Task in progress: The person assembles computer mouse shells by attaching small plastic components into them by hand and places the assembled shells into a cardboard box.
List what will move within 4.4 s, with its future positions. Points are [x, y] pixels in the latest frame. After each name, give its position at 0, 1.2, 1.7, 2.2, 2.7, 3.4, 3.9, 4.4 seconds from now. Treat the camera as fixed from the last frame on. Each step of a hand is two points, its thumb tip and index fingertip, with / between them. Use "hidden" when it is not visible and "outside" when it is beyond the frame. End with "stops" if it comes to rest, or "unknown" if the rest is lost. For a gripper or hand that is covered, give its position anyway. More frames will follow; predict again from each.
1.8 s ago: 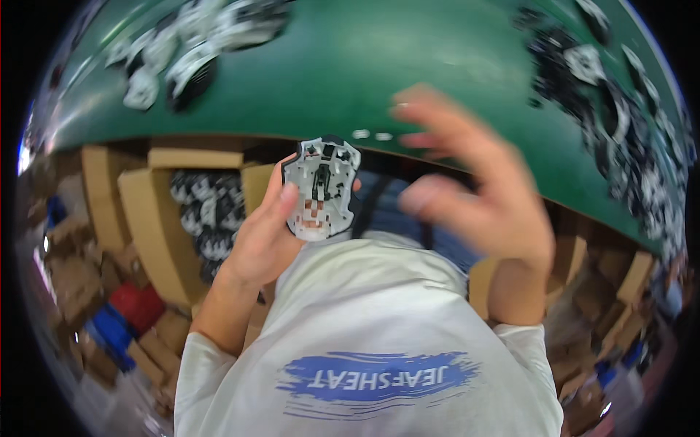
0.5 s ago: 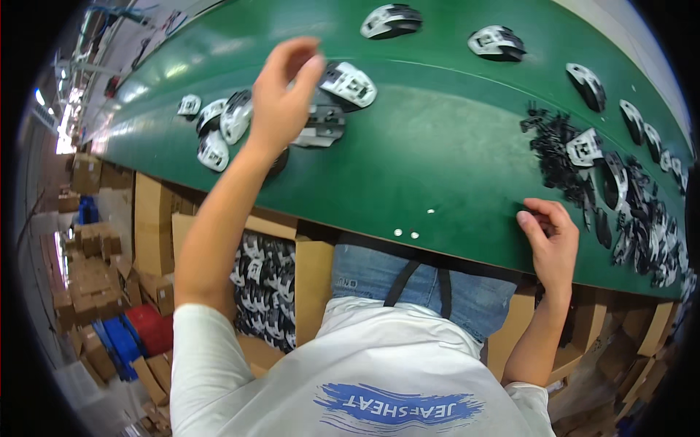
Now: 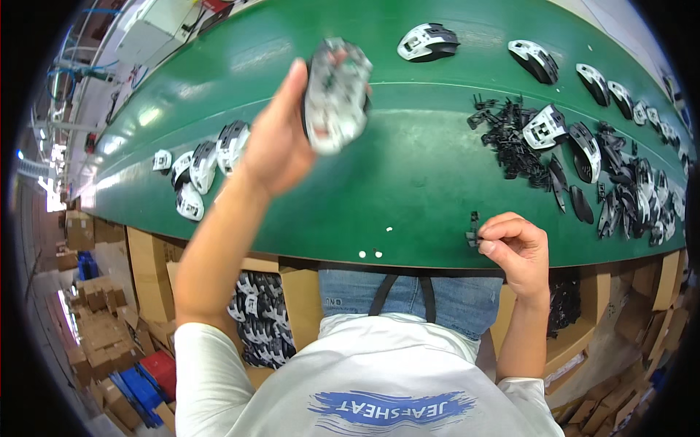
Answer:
white and black mouse shell: [336, 95] [403, 234] [416, 247] [411, 241] [411, 246] [404, 260] [402, 272] [399, 274]
small black plastic bracket: [474, 231] hidden [413, 245] [405, 243] [402, 252] [391, 256] hidden hidden
left hand: [290, 65]/[346, 56] [374, 239]/[401, 199] [394, 245]/[411, 212] [398, 260]/[388, 208] [395, 265]/[385, 216] [353, 251]/[393, 220] [369, 273]/[396, 233] [358, 267]/[391, 239]
right hand: [483, 244]/[487, 232] [407, 228]/[414, 229] [432, 258]/[435, 212] [420, 256]/[423, 204] [418, 260]/[414, 210] [423, 303]/[438, 244] [416, 313]/[397, 296] [418, 317]/[394, 298]

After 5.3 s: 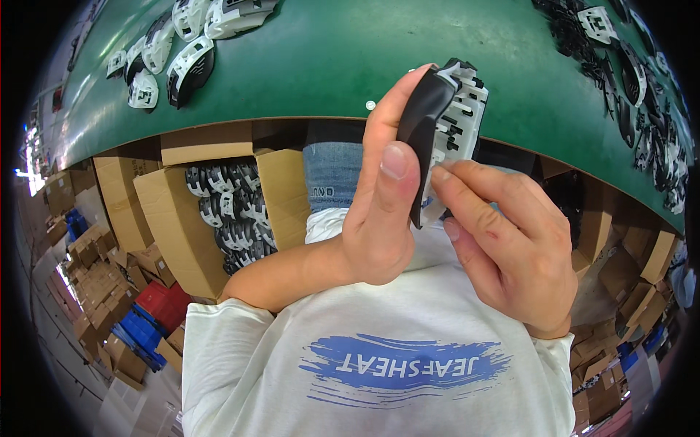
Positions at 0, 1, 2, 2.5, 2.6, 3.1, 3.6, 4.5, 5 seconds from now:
white and black mouse shell: [443, 137] [432, 148] [444, 150] [463, 144] [472, 141] [458, 138] [326, 185] hidden hidden
left hand: [382, 147]/[424, 74] [409, 176]/[413, 98] [365, 88]/[473, 83] [415, 127]/[445, 95] [434, 142]/[445, 95] [439, 160]/[425, 77] [291, 181]/[308, 128] [207, 243]/[193, 238] unknown
right hand: [462, 224]/[440, 183] [444, 228]/[429, 200] [526, 216]/[526, 176] [468, 191]/[481, 90] [472, 186]/[482, 92] [470, 159]/[494, 82] [369, 214]/[346, 121] [521, 58]/[514, 31] outside

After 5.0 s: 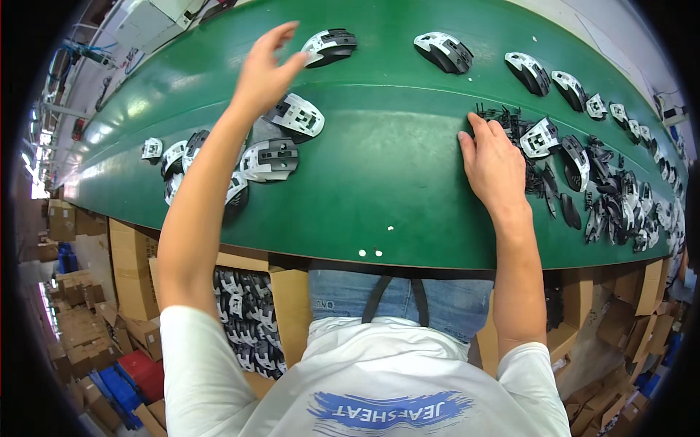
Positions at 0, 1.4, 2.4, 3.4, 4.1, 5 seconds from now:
white and black mouse shell: [328, 47] [401, 254] [418, 265] [428, 270] [402, 271] [247, 307]
small black plastic bracket: hidden [414, 271] [414, 266] [416, 276] [398, 274] hidden
left hand: [306, 55]/[293, 25] [371, 230]/[414, 227] [412, 288]/[416, 244] [400, 289]/[404, 239] [376, 271]/[390, 235] [255, 307]/[235, 296]
right hand: [466, 136]/[473, 115] [436, 263]/[428, 253] [447, 269]/[435, 251] [423, 290]/[440, 229] [408, 281]/[416, 216] [520, 160]/[526, 138]

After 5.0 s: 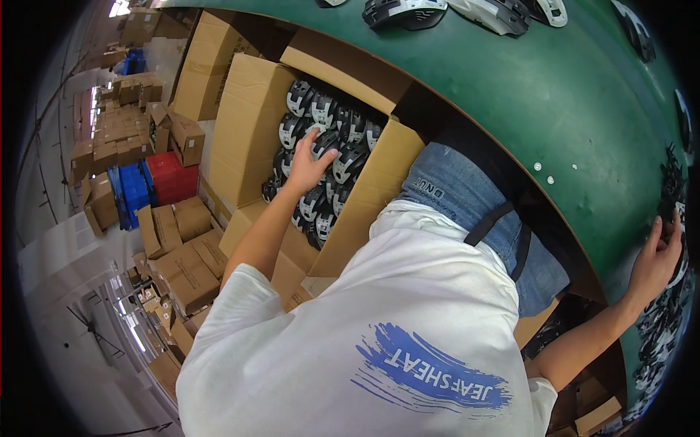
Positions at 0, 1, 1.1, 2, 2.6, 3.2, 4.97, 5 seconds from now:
white and black mouse shell: hidden hidden hidden [552, 155] [542, 148] [562, 209] [594, 242] [602, 253]
small black plastic bracket: hidden [569, 164] [569, 164] [570, 183] [592, 189] [577, 227] [600, 248] [606, 257]
right hand: [662, 220]/[674, 209] [623, 226]/[637, 218] [624, 220]/[641, 213] [567, 187]/[577, 186] [591, 203]/[604, 195] [590, 244]/[601, 231] [617, 252]/[629, 214] [622, 252]/[632, 214]

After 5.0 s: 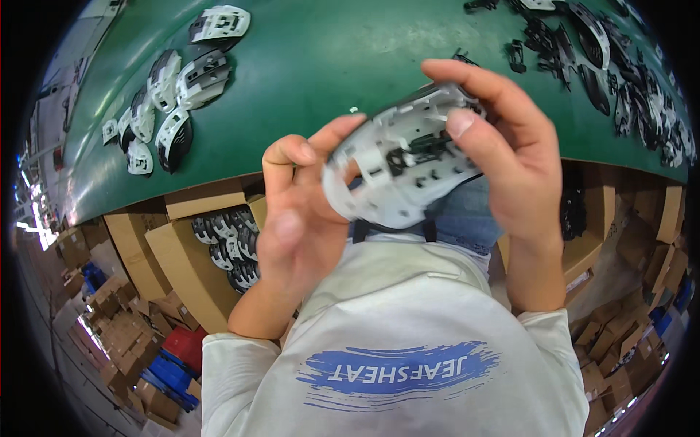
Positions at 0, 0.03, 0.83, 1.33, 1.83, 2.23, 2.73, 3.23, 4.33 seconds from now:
white and black mouse shell: [402, 156] [411, 162] [413, 177] [403, 196] [401, 186] [392, 173] [388, 179] [383, 175] [237, 229]
small black plastic bracket: [421, 151] [424, 157] [410, 175] [402, 193] [398, 185] [388, 175] [385, 180] [379, 168] hidden
left hand: [289, 207]/[305, 130] [284, 212]/[308, 135] [392, 196]/[386, 136] [390, 210]/[384, 155] [386, 213]/[375, 142] [371, 192]/[364, 138] [375, 194]/[368, 140] [376, 204]/[367, 134] [247, 225]/[224, 229]
right hand: [445, 131]/[419, 82] [455, 123]/[425, 76] [433, 174]/[424, 108] [426, 199]/[403, 132] [421, 174]/[403, 115] [396, 196]/[393, 107] [389, 213]/[399, 110] [401, 186]/[391, 89] [482, 73]/[483, 60]

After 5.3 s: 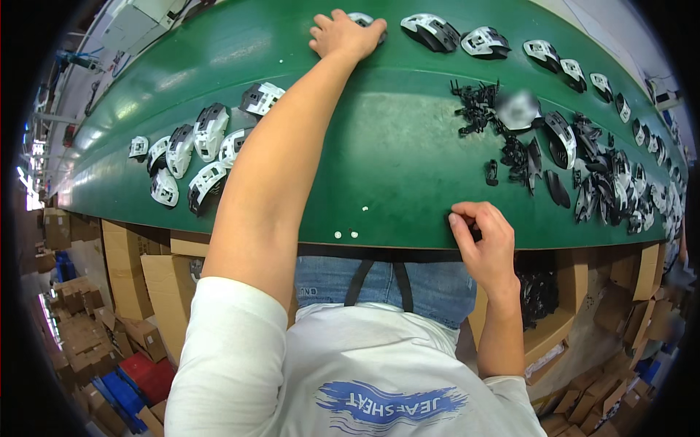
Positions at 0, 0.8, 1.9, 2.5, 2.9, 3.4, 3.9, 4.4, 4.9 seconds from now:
white and black mouse shell: [363, 27] [393, 266] [422, 265] [422, 265] [415, 263] [389, 252] [396, 262] [397, 252] [353, 294]
small black plastic bracket: [464, 220] [427, 167] [451, 216] [418, 201] [456, 220] [407, 270] [392, 280] [411, 265] [398, 300]
left hand: [375, 26]/[336, 17] [381, 279]/[375, 253] [386, 247]/[417, 259] [420, 277]/[414, 238] [379, 250]/[418, 238] [340, 246]/[390, 227] [360, 264]/[392, 224] [356, 242]/[398, 227] [234, 257]/[345, 230]
right hand: [457, 216]/[460, 209] [432, 164]/[434, 157] [467, 207]/[468, 191] [462, 191]/[461, 171] [487, 203]/[484, 180] [419, 267]/[427, 252] [406, 277]/[406, 271] [424, 265]/[423, 252] [405, 307]/[408, 285]

